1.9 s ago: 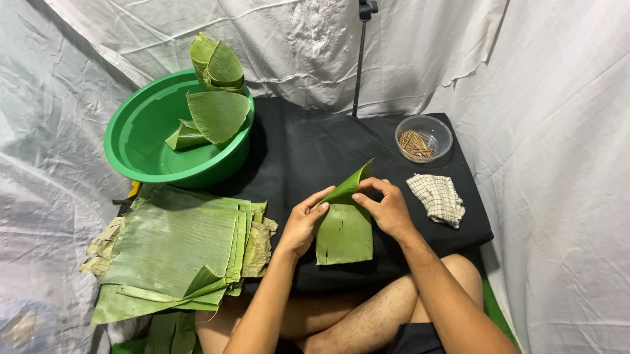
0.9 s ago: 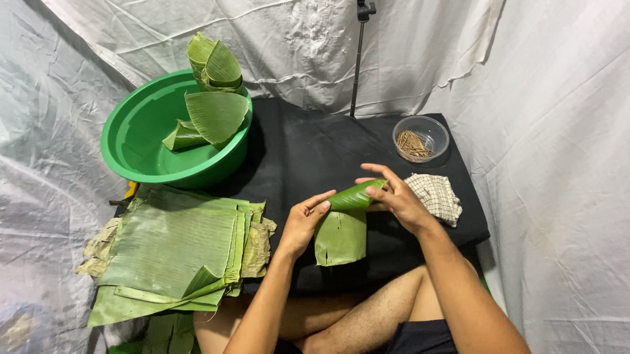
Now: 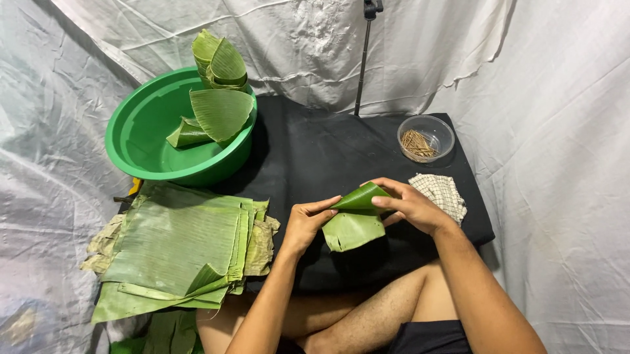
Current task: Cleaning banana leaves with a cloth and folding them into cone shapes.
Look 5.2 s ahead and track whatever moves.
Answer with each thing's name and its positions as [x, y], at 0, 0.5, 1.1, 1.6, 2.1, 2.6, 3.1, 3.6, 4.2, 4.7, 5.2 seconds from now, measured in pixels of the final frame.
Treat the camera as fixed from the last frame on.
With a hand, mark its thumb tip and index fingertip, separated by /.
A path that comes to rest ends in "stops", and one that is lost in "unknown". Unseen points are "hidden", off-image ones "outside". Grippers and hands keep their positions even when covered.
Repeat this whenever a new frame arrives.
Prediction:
banana leaf piece: [356, 212] [355, 205] [353, 198] [348, 186] [355, 188] [337, 200] [346, 206] [368, 199] [401, 166] [412, 162] [411, 161]
left hand: [338, 214]/[337, 197] [336, 211]/[332, 194] [341, 223]/[340, 203] [352, 213]/[345, 203] [346, 211]/[332, 202] [352, 208]/[343, 208] [355, 213]/[348, 206] [373, 204]/[368, 197] [402, 172]/[398, 166] [414, 166]/[410, 161] [411, 164]/[408, 160]
right hand: [372, 200]/[363, 184] [371, 205]/[365, 171] [369, 201]/[371, 162] [350, 206]/[350, 193] [365, 204]/[363, 197] [362, 205]/[359, 192] [368, 210]/[366, 200] [392, 204]/[391, 195] [426, 174]/[424, 168] [438, 132]/[436, 135] [424, 148]/[430, 149]

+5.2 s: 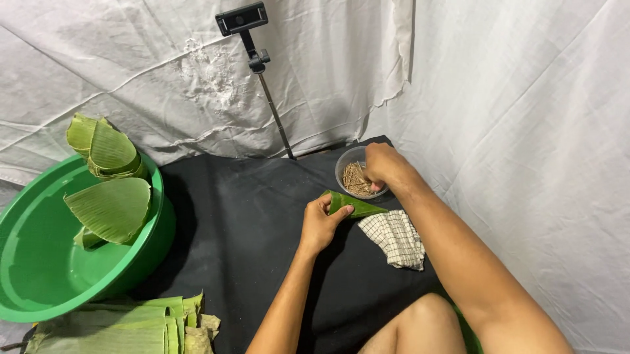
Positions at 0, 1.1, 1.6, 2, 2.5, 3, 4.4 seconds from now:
banana leaf piece: [351, 206] [294, 243] [269, 273] [264, 271] stops
wooden toothpick: hidden [310, 240] [286, 269] [282, 266] [283, 267] [281, 269] [279, 272]
left hand: [352, 210]/[348, 204] [302, 250]/[296, 239] [277, 277]/[272, 268] [273, 274]/[267, 264] stops
right hand: [368, 181]/[375, 180] [321, 243]/[321, 235] [292, 270]/[293, 263] [292, 270]/[292, 264] [291, 270]/[293, 266] [288, 272]/[290, 269] [287, 275]/[284, 273]

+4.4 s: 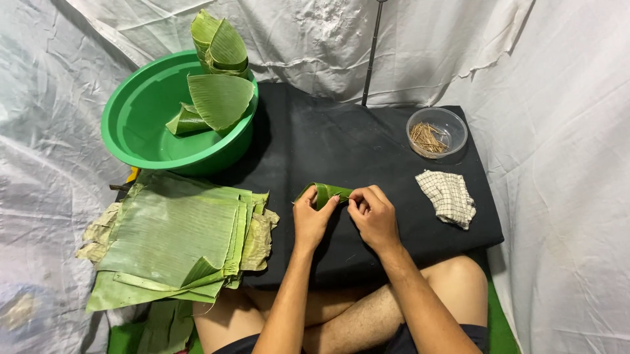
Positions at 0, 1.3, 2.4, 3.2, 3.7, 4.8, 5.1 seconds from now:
banana leaf piece: [329, 194] [330, 195] [328, 194] [345, 172] [333, 171] [352, 177] [352, 176]
left hand: [337, 200]/[331, 192] [338, 200]/[333, 193] [337, 201]/[332, 193] [344, 185]/[315, 155] [332, 185]/[325, 173] [321, 181]/[320, 175] [316, 181]/[318, 179]
right hand: [351, 202]/[351, 199] [351, 201]/[346, 196] [349, 200]/[349, 198] [355, 188]/[357, 181] [344, 195]/[345, 188] [369, 183]/[370, 174] [372, 182]/[372, 174]

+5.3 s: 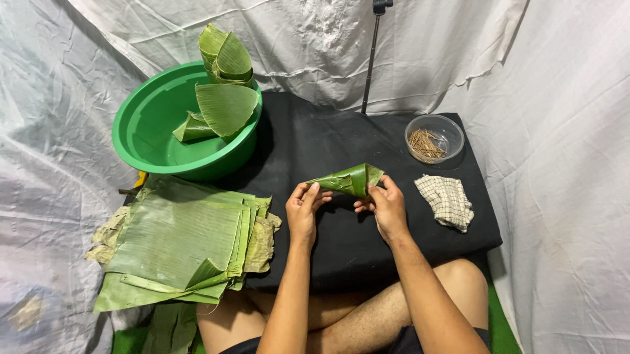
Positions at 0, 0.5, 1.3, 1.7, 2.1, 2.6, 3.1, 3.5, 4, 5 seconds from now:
banana leaf piece: [350, 180] [350, 180] [358, 181] [351, 179] [351, 179] [346, 175] [347, 176] [350, 166] [363, 169] [337, 169]
left hand: [316, 185]/[318, 184] [321, 186]/[321, 176] [319, 184]/[319, 173] [314, 185]/[311, 174] [314, 184]/[312, 178] [314, 186]/[309, 177] [313, 186]/[309, 178] [323, 189]/[319, 186] [356, 211]/[350, 199] [340, 191]/[331, 181]
right hand: [370, 186]/[370, 179] [365, 185]/[366, 177] [370, 181]/[368, 180] [378, 181]/[374, 178] [379, 180]/[374, 178] [382, 179]/[375, 178] [381, 180]/[376, 176] [364, 184]/[366, 174] [351, 192]/[352, 188] [343, 200]/[346, 183]

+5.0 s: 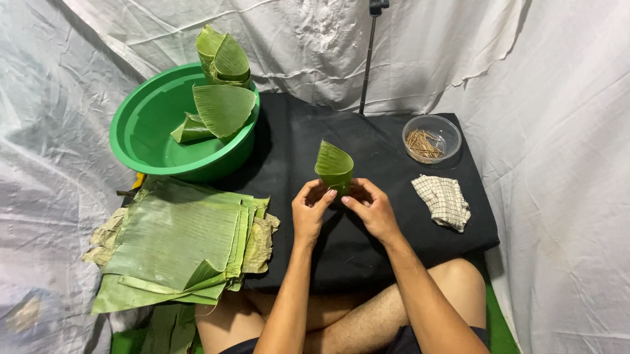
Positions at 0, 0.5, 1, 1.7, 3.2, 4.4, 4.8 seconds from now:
banana leaf piece: [335, 169] [341, 179] [338, 156] [328, 171] [338, 174] [339, 186] [337, 178]
left hand: [338, 191]/[328, 181] [342, 190]/[332, 175] [338, 183]/[328, 170] [306, 175]/[306, 168] [314, 186]/[312, 182] [308, 184]/[310, 178] [307, 181]/[310, 183]
right hand: [341, 201]/[344, 183] [344, 189]/[344, 172] [345, 184]/[344, 173] [355, 178]/[349, 170] [381, 179]/[377, 177] [382, 176]/[379, 183] [382, 175]/[382, 187]

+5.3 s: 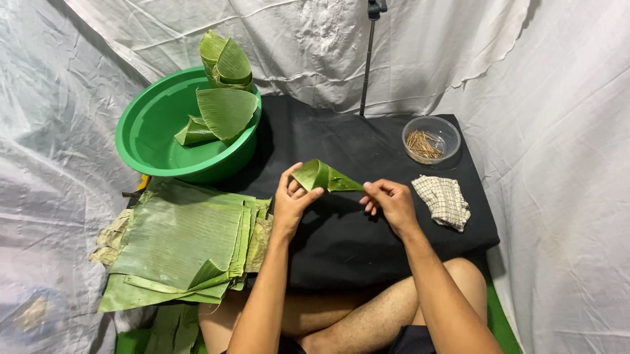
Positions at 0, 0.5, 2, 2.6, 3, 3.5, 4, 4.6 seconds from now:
banana leaf piece: [325, 177] [342, 180] [349, 188] [344, 188] [344, 187] [331, 176] [327, 176] [336, 187]
left hand: [322, 193]/[300, 164] [334, 197]/[329, 184] [332, 193]/[334, 188] [330, 191]/[330, 185] [330, 190]/[329, 186] [321, 185]/[321, 181] [330, 189]/[317, 176] [340, 197]/[333, 182]
right hand: [367, 183]/[368, 195] [343, 205]/[348, 206] [347, 182]/[350, 167] [359, 176]/[360, 172] [365, 168]/[364, 166] [365, 177]/[360, 177] [336, 194]/[339, 188] [351, 188]/[351, 179]

